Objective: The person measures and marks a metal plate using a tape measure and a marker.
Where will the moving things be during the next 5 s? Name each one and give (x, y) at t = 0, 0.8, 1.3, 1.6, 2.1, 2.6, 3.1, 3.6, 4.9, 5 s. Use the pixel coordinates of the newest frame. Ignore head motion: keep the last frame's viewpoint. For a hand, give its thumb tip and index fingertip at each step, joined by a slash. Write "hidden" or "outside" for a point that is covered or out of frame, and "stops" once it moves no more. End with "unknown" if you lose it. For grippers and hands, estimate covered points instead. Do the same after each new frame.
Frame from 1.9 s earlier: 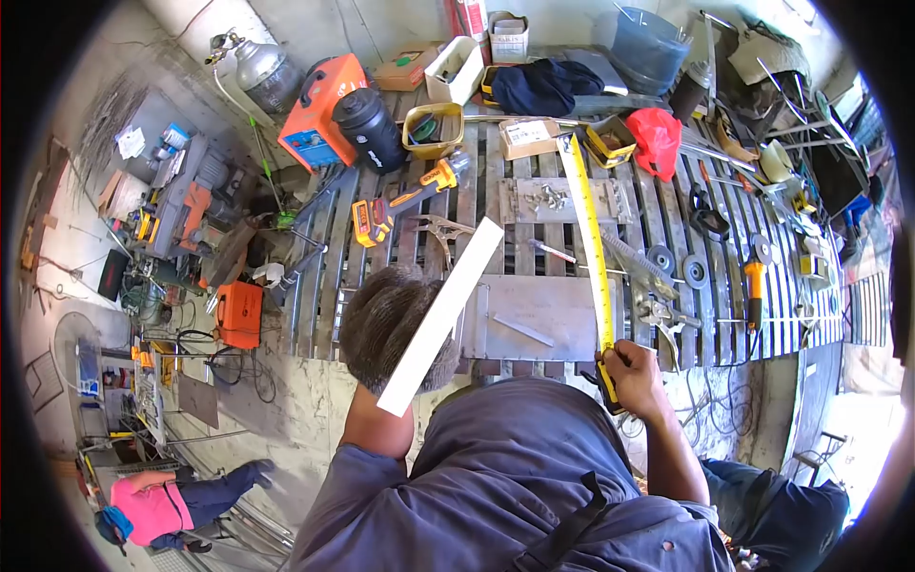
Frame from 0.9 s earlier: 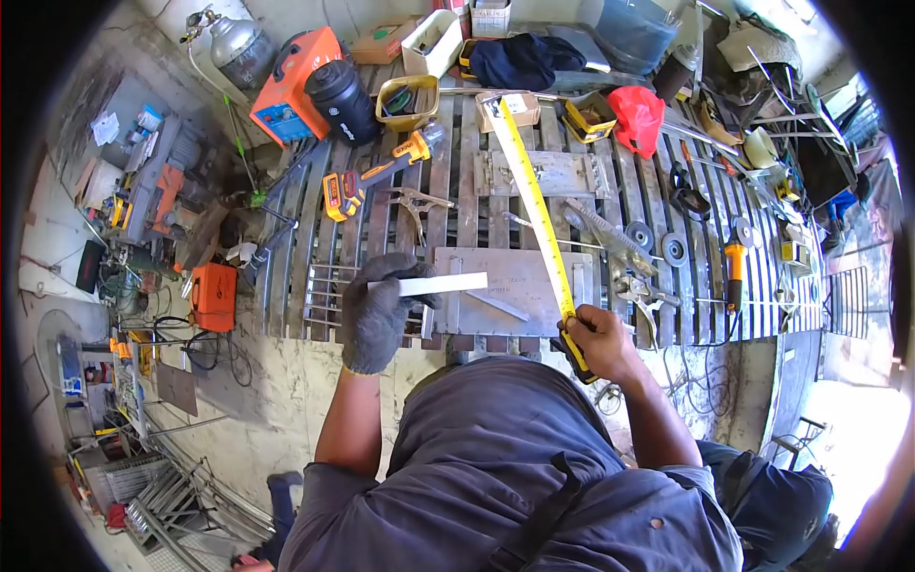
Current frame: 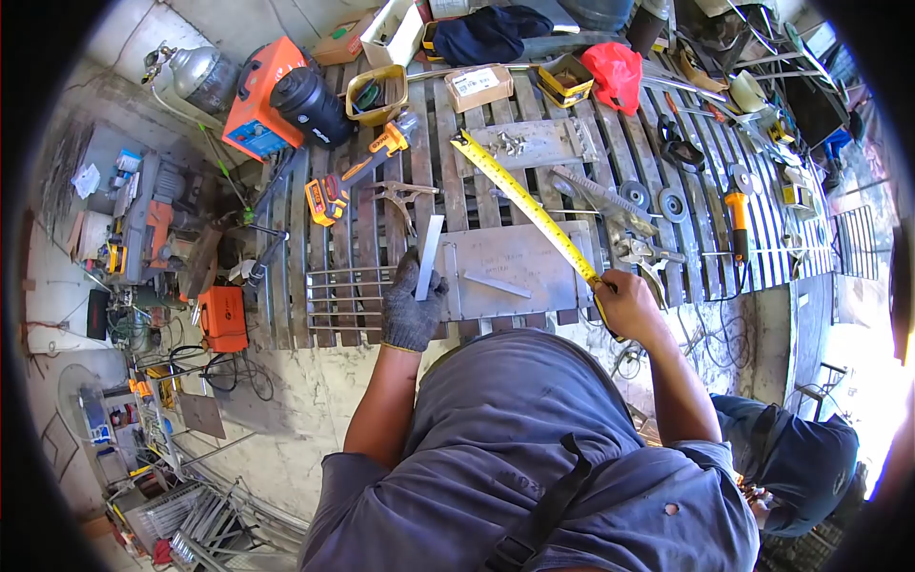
flat metal strip: (429, 257) (455, 265) (455, 271) (460, 264) (459, 261) (462, 259) (470, 260) (480, 258) (474, 267) (475, 268)
yellow tape measure: (536, 214) (515, 265) (513, 266) (516, 264) (517, 262) (520, 258) (514, 256) (509, 250) (499, 257) (507, 258)
left hand: (412, 268)/(417, 253) (435, 259)/(440, 245) (425, 257)/(435, 248) (423, 250)/(436, 247) (427, 252)/(434, 244) (429, 251)/(437, 243) (450, 249)/(460, 247) (464, 249)/(470, 246) (454, 255)/(460, 254) (455, 256)/(461, 255)
right hand: (598, 286)/(605, 295) (614, 292)/(612, 293) (616, 290)/(617, 289) (619, 285)/(618, 282) (627, 278)/(626, 275) (626, 279)/(629, 278) (587, 265)/(591, 266) (558, 242)/(563, 225) (548, 279)/(553, 250) (558, 278)/(565, 241)

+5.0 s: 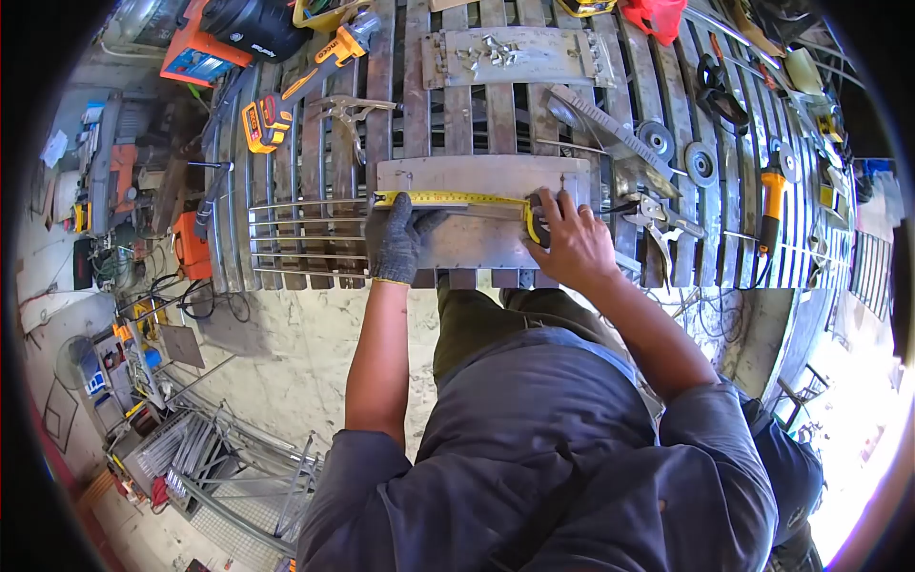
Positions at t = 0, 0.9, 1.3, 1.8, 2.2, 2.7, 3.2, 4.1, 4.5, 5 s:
flat metal strip: (432, 209) (428, 215) (416, 213) (409, 211) (410, 212) (413, 213) (421, 213) (418, 212) (416, 214) (445, 213)
yellow tape measure: (472, 200) (481, 205) (430, 206) (416, 202) (414, 203) (425, 203) (462, 204) (487, 203) (475, 204) (485, 204)
white marker pen: hidden hidden (440, 208) (431, 206) (434, 203) (447, 202) (493, 184) (498, 235) (501, 259) (491, 254)
left hand: (404, 193)/(416, 189) (385, 206)/(398, 195) (385, 209)/(392, 196) (388, 208)/(393, 196) (385, 208)/(393, 197) (383, 209)/(393, 198) (387, 208)/(395, 195) stops
right hand: (537, 235)/(554, 188) (584, 222)/(592, 196) (452, 211)/(445, 196) (444, 202)/(443, 198) (444, 203)/(444, 197) (457, 201)/(459, 197) (497, 197)/(495, 182) (556, 403)/(553, 383) (513, 272)/(493, 266) (474, 244)/(472, 235)

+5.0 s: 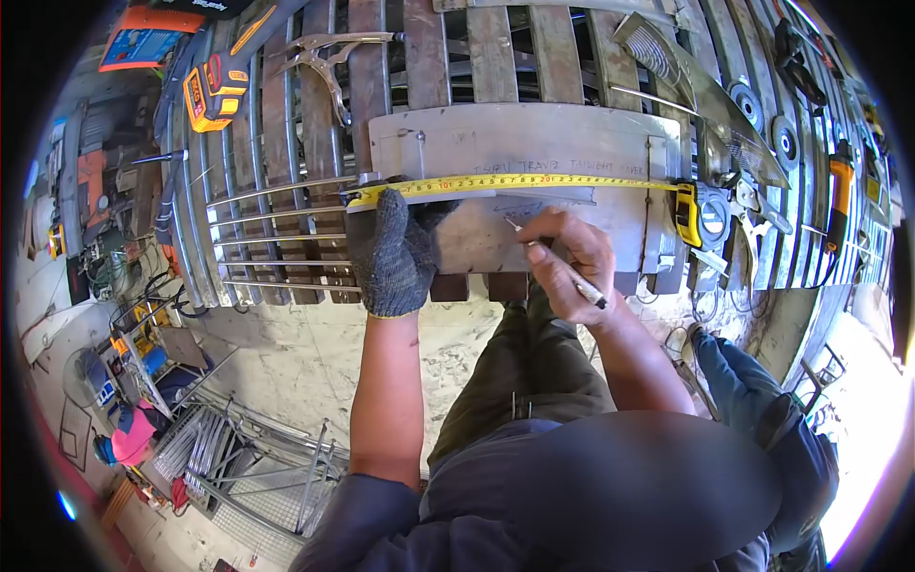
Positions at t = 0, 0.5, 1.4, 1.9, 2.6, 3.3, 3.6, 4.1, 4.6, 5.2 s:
flat metal strip: (479, 194) (465, 195) (461, 194) (459, 195) (458, 196) (449, 195) (436, 197) (389, 267) (103, 467) (231, 219)
yellow tape measure: (543, 180) (543, 181) (544, 182) (542, 182) (541, 182) (542, 181) (545, 180) (539, 119) (599, 220) (599, 220)
white marker pen: (565, 269) (541, 263) (525, 261) (523, 261) (525, 264) (571, 263) (696, 221) (693, 185) hidden (690, 314)
left hand: (391, 192)/(398, 169) (390, 195)/(395, 169) (394, 194)/(398, 172) (392, 194)/(398, 171) (388, 195)/(402, 178) (387, 198)/(397, 178) (391, 197)/(399, 169) (333, 285)/(346, 276) (147, 504)/(126, 493) (168, 294)/(201, 272)
right hand: (533, 249)/(531, 234) (511, 231)/(526, 221) (498, 217)/(518, 221) (497, 215)/(518, 221) (498, 221)/(518, 224) (549, 223)/(556, 215) (668, 220)/(694, 191) (680, 199)/(699, 169) unknown

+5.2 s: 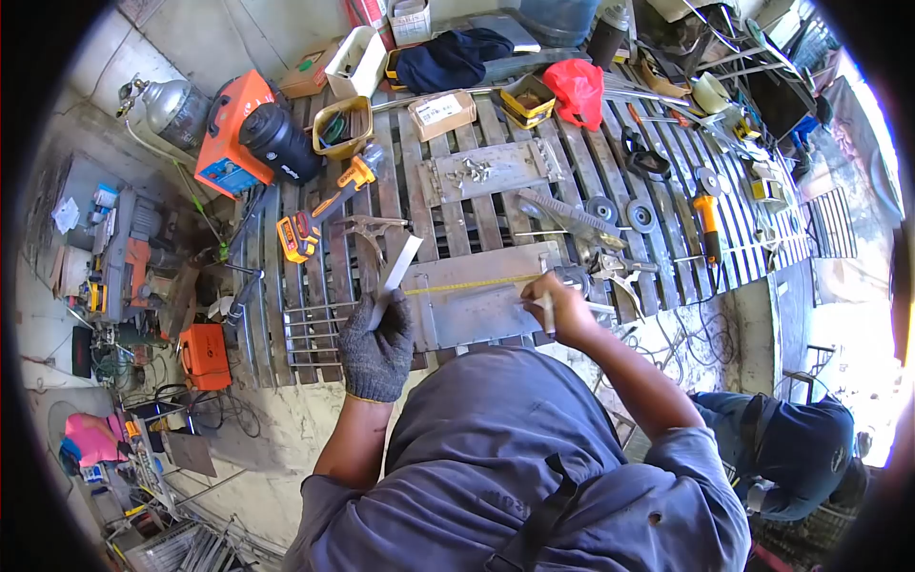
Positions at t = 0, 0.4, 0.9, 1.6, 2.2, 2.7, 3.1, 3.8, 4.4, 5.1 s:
flat metal strip: (396, 279) hidden hidden (380, 179) (351, 133) (372, 180) hidden hidden hidden hidden
white marker pen: (548, 312) (537, 303) (577, 228) (572, 251) (542, 240) (528, 260) (563, 221) (565, 171) (583, 178) (570, 177)
slotted bent metal cover: (569, 217) (569, 217) (552, 205) (486, 246) (439, 238) (429, 269) (436, 271) (443, 282) (448, 284) (450, 283)
left hand: (360, 301)/(381, 293) (154, 525)/(118, 478) unknown
right hand: (527, 307)/(534, 292) (531, 306)/(530, 290) (580, 225)/(581, 213) (520, 238)/(548, 231) (490, 228)/(518, 230) (472, 253)/(505, 241) (469, 222)/(518, 164) (439, 161)/(475, 125) (452, 159)/(489, 129) (452, 155)/(498, 131)

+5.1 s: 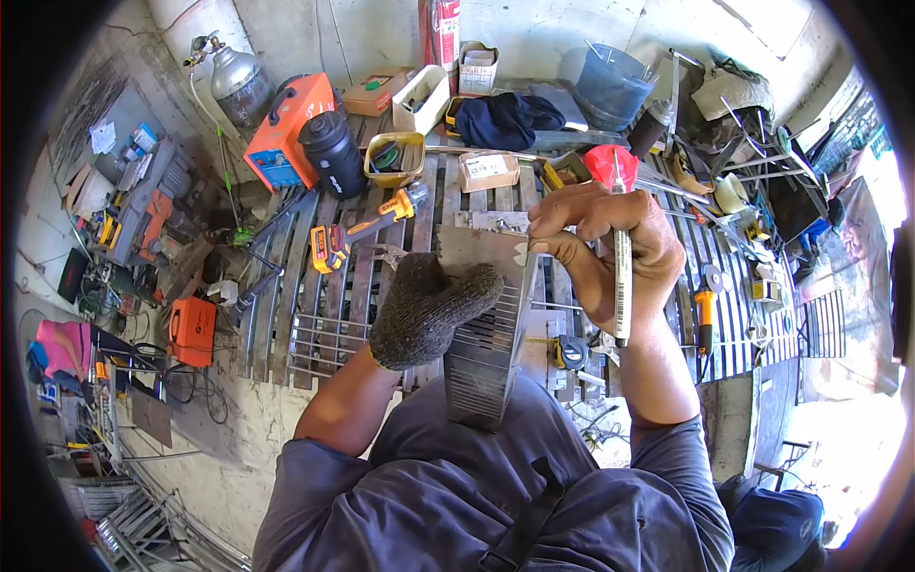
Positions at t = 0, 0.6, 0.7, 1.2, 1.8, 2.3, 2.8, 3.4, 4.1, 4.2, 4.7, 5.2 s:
white marker pen: (622, 272) (616, 272) (603, 264) (642, 229) (601, 232) (604, 231) (607, 225) (650, 215) (582, 279) (581, 281) (581, 288) (620, 294)
left hand: (488, 287)/(495, 273) (487, 284)/(491, 278) (484, 284)/(488, 272) (464, 280)/(478, 265) (458, 285)/(470, 260) (461, 282)/(473, 261) (462, 286)/(473, 263) (468, 288)/(477, 262) (490, 298)/(502, 285) (493, 301)/(505, 286) (495, 306)/(507, 285) (494, 298)/(503, 281)
right hand: (541, 233)/(585, 230) (543, 238)/(570, 221) (554, 239)/(572, 205) (629, 235)/(589, 215) (568, 252)/(547, 227) (570, 250)/(547, 228) (569, 246)/(549, 223) (594, 224)/(599, 191) (520, 284)/(541, 238) (519, 284)/(540, 239) (520, 287)/(541, 247) (561, 295)/(587, 247)

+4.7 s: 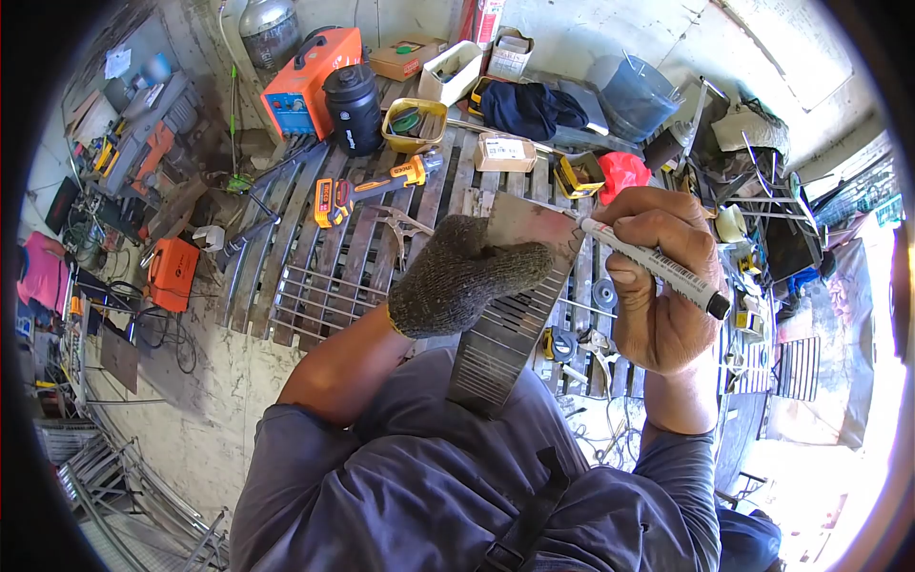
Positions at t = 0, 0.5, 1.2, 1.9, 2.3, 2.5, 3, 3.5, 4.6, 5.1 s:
flat metal strip: hidden hidden hidden hidden hidden (435, 207) (443, 287) (455, 302) (447, 345) hidden
white marker pen: (652, 265) (685, 276) (646, 264) (677, 282) (634, 246) (549, 298) (620, 301) (578, 294) (516, 287) (554, 310)
slotted bent metal cover: (512, 309) (512, 306) (510, 311) (515, 317) (501, 310) (477, 306) (566, 291) (552, 304) (561, 292) (561, 292)
left hand: (532, 278)/(545, 260) (532, 269)/(541, 255) (529, 286)/(549, 264) (533, 284)/(544, 264) (485, 239)/(499, 230) (420, 217)/(464, 214) (447, 285)/(450, 284) (450, 315)/(450, 315) (440, 357)/(439, 342) (489, 357)/(493, 345)
right hand: (591, 254)/(622, 220) (633, 268)/(660, 230) (580, 262)/(615, 221) (621, 282)/(658, 241) (607, 243)/(609, 232) (519, 294)/(538, 291) (604, 288)/(612, 291) (570, 295)/(581, 287) (500, 304)/(501, 306) (543, 312)/(548, 313)

